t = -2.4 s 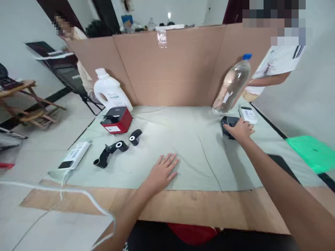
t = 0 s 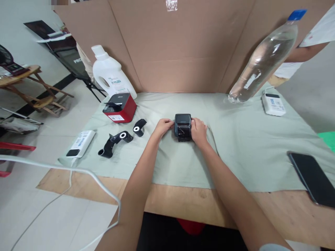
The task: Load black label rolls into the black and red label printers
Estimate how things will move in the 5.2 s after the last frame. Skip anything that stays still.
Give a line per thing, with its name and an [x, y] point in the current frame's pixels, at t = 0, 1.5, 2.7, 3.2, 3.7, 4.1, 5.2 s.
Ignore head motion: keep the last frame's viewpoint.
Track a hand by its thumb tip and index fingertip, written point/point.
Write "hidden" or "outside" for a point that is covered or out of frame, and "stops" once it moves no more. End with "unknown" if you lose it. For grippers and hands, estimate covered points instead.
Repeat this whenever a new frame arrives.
black label roll with long tail: hidden hidden [183, 122] [182, 118] [112, 143] [116, 152] [117, 150]
black label roll with white core: [125, 137] [125, 137] [125, 137] [125, 137] [125, 137] [125, 137] [174, 124]
left hand: [174, 123]/[173, 126] [170, 122]/[177, 116] [169, 123]/[176, 116] [169, 122]/[174, 114] unknown
right hand: [193, 120]/[189, 120] [193, 120]/[189, 120] [185, 122]/[185, 120] [184, 114]/[185, 113] [108, 138]/[106, 137] [115, 153]/[117, 149] [167, 124]/[167, 119]

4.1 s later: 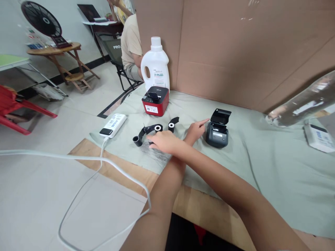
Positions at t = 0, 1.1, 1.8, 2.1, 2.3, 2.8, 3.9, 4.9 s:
black label roll with white core: [158, 129] [208, 131] [215, 130] [215, 130] [214, 130] [215, 133] [216, 135] hidden
left hand: [202, 127]/[208, 120] [204, 125]/[206, 117] [213, 128]/[213, 122] [213, 130]/[214, 123] [213, 130]/[214, 124] [213, 134]/[213, 126] [218, 146]/[212, 139] [214, 149]/[218, 146]
right hand: [150, 145]/[151, 141] [211, 130]/[208, 124] [222, 130]/[219, 122] [222, 131]/[217, 123] [222, 132]/[218, 123] [225, 132]/[219, 126] [229, 123]/[230, 111] [218, 130]/[221, 124]

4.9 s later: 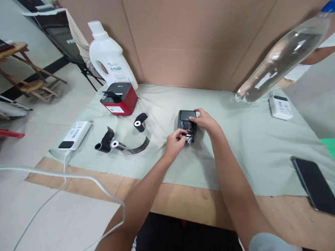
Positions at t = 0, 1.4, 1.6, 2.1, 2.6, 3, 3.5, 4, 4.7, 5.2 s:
black label printer: [187, 124] [258, 122] [261, 122] stops
red label printer with black lid: [119, 98] [119, 98] [119, 98] [121, 100] [121, 89] [190, 111] [192, 123] stops
left hand: [184, 139]/[187, 135] [186, 141]/[186, 141] [177, 133]/[176, 133] unknown
right hand: [188, 118]/[192, 112] [248, 118]/[267, 111] [238, 113]/[264, 97] [122, 113]/[132, 105] [120, 103]/[126, 95] [185, 128]/[200, 103] [188, 139]/[204, 116] [187, 140]/[203, 117] stops

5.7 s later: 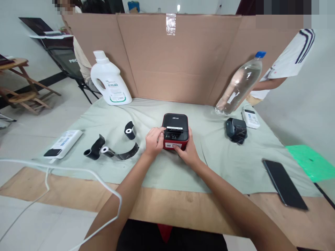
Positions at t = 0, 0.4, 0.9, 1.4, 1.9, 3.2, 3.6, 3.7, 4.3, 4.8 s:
black label roll with long tail: [106, 151] [106, 151] [106, 151] [106, 151] [106, 151] [106, 151] [106, 151] [106, 151] [104, 149] [171, 125]
black label roll with white core: hidden hidden hidden [173, 130] [177, 127] [110, 115] [113, 131] [114, 130] [116, 133] [116, 133]
left hand: [161, 133]/[167, 130] [160, 132]/[165, 130] [159, 132]/[165, 130] [152, 131]/[156, 128] [158, 131]/[161, 133] unknown
right hand: [173, 145]/[188, 126] [173, 145]/[189, 126] [173, 145]/[188, 127] [185, 138]/[188, 126] [176, 129]/[173, 129] [110, 118]/[113, 113] [111, 133]/[114, 129] [111, 135]/[115, 129] [100, 143]/[110, 145] [166, 128]/[166, 127]

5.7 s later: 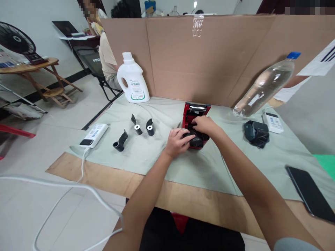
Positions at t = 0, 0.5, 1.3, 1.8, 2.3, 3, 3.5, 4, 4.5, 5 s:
black label printer: [256, 133] [256, 133] [256, 133] [256, 133] [256, 133] [256, 133] [256, 133] [256, 133] [255, 134] [192, 132]
red label printer with black lid: [195, 128] [195, 131] [195, 129] [194, 130] [196, 129] [143, 94] [139, 104] stops
left hand: [187, 141]/[193, 137] [188, 141]/[194, 139] [187, 135]/[186, 125] [187, 136]/[183, 126] [187, 134]/[183, 123] [134, 94]/[135, 88] [132, 104]/[135, 99] [149, 119]/[151, 103] [180, 167]/[186, 155] [182, 168]/[186, 155]
right hand: [195, 127]/[193, 128] [209, 114]/[205, 116] [205, 129]/[205, 119] [206, 128]/[204, 123] [206, 138]/[203, 127] [143, 105]/[148, 91] [140, 111]/[144, 102] [201, 117]/[205, 105] [246, 131]/[261, 122] [187, 130]/[195, 124]

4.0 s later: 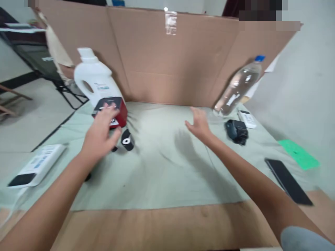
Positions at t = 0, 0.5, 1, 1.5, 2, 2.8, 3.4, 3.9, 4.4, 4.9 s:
black label printer: [237, 131] [238, 132] [180, 139] [176, 142] stops
left hand: [125, 131]/[125, 111] [171, 183]/[176, 166] [173, 184]/[175, 166] [160, 155]/[163, 153] [168, 137]/[167, 139] [167, 138]/[166, 140] [167, 138]/[166, 140] [167, 137]/[166, 139] [168, 138]/[166, 140] [167, 134]/[168, 133]
right hand: [187, 121]/[190, 108] [230, 130]/[242, 120] [173, 137]/[182, 129] [178, 133]/[180, 126] [184, 134]/[182, 127] [185, 134]/[185, 125] stops

